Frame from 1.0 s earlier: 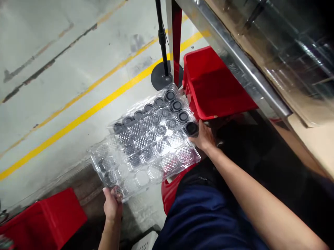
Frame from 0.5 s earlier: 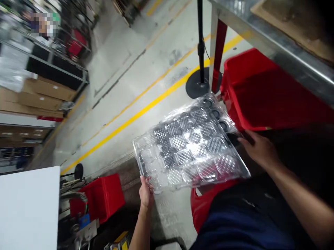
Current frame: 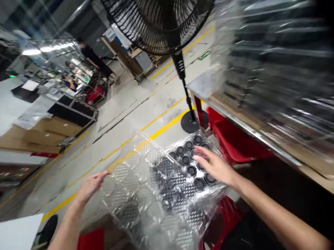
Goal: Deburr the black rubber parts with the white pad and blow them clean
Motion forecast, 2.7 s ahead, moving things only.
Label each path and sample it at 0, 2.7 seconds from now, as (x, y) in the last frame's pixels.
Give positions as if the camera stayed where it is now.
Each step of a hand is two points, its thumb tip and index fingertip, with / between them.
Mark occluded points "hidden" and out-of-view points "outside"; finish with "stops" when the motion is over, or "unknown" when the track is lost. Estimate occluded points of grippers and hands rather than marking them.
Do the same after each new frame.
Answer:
clear plastic blister tray: (150, 200) (183, 173)
left hand: (110, 170)/(112, 174) (174, 145)/(171, 145)
right hand: (196, 157)/(194, 148) (231, 171)/(234, 170)

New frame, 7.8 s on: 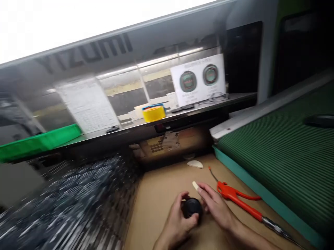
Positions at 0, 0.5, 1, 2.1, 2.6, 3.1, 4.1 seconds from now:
round black rubber part: (192, 209) (184, 207) (176, 204) (182, 205) (183, 208) stops
white half-moon pad: (198, 189) (198, 197) (199, 206) (197, 209) (195, 218) (195, 204) (189, 215)

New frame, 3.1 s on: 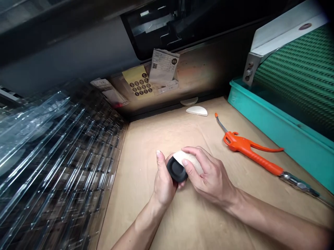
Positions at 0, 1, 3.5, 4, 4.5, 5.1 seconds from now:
round black rubber part: (177, 169) (175, 168) (146, 153) (146, 154) (151, 155) (169, 163)
white half-moon pad: (188, 161) (180, 175) (194, 170) (194, 170) (194, 170) (185, 165)
orange air blow gun: (247, 148) (247, 148) hidden hidden (238, 168) (238, 168)
left hand: (160, 150)/(183, 166) (155, 153)/(184, 163) (136, 148)/(147, 146) (135, 148)/(147, 146) (137, 146)/(154, 147) (157, 148)/(174, 155)
right hand: (188, 162)/(183, 152) (181, 175)/(174, 166) unknown

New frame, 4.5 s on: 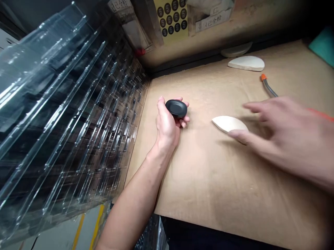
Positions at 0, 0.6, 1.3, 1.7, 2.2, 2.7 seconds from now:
round black rubber part: (176, 108) (198, 119) (199, 120) (200, 121) (194, 115) (193, 115)
white half-moon pad: (231, 126) (221, 122) (212, 127) (216, 125) (232, 123) (225, 128)
left hand: (163, 96)/(182, 101) (187, 99)/(206, 111) (188, 98)/(208, 107) (189, 99)/(210, 109) (181, 102)/(203, 108) (179, 103)/(200, 108)

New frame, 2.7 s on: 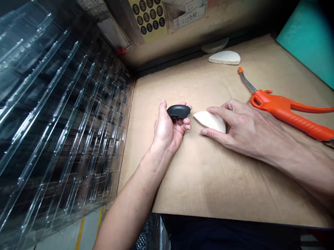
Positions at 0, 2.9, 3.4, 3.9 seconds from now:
round black rubber part: (178, 111) hidden (153, 116) (164, 108)
white half-moon pad: (210, 121) hidden hidden (209, 128)
orange air blow gun: (282, 110) hidden hidden (247, 105)
left hand: (164, 100)/(184, 103) (156, 103)/(164, 110) (147, 104)/(158, 107) (172, 102)/(165, 94)

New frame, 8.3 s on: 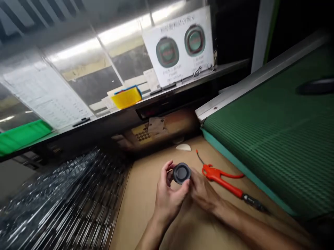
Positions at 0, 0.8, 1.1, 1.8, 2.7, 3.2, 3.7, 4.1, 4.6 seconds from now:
round black rubber part: (182, 173) (172, 186) (172, 186) (172, 192) (172, 190) (172, 191) (174, 191) (167, 185) (169, 184)
white half-moon pad: hidden (179, 185) (182, 183) (181, 194) (182, 192) (184, 193) (184, 193) (185, 189) (186, 187)
left hand: (187, 180)/(173, 163) (173, 186)/(169, 178) (165, 182)/(172, 177) (164, 183)/(176, 181) (164, 182)/(175, 179) (164, 183)/(177, 181) (167, 183)/(178, 182) (160, 180)/(166, 177) (167, 183)/(165, 176)

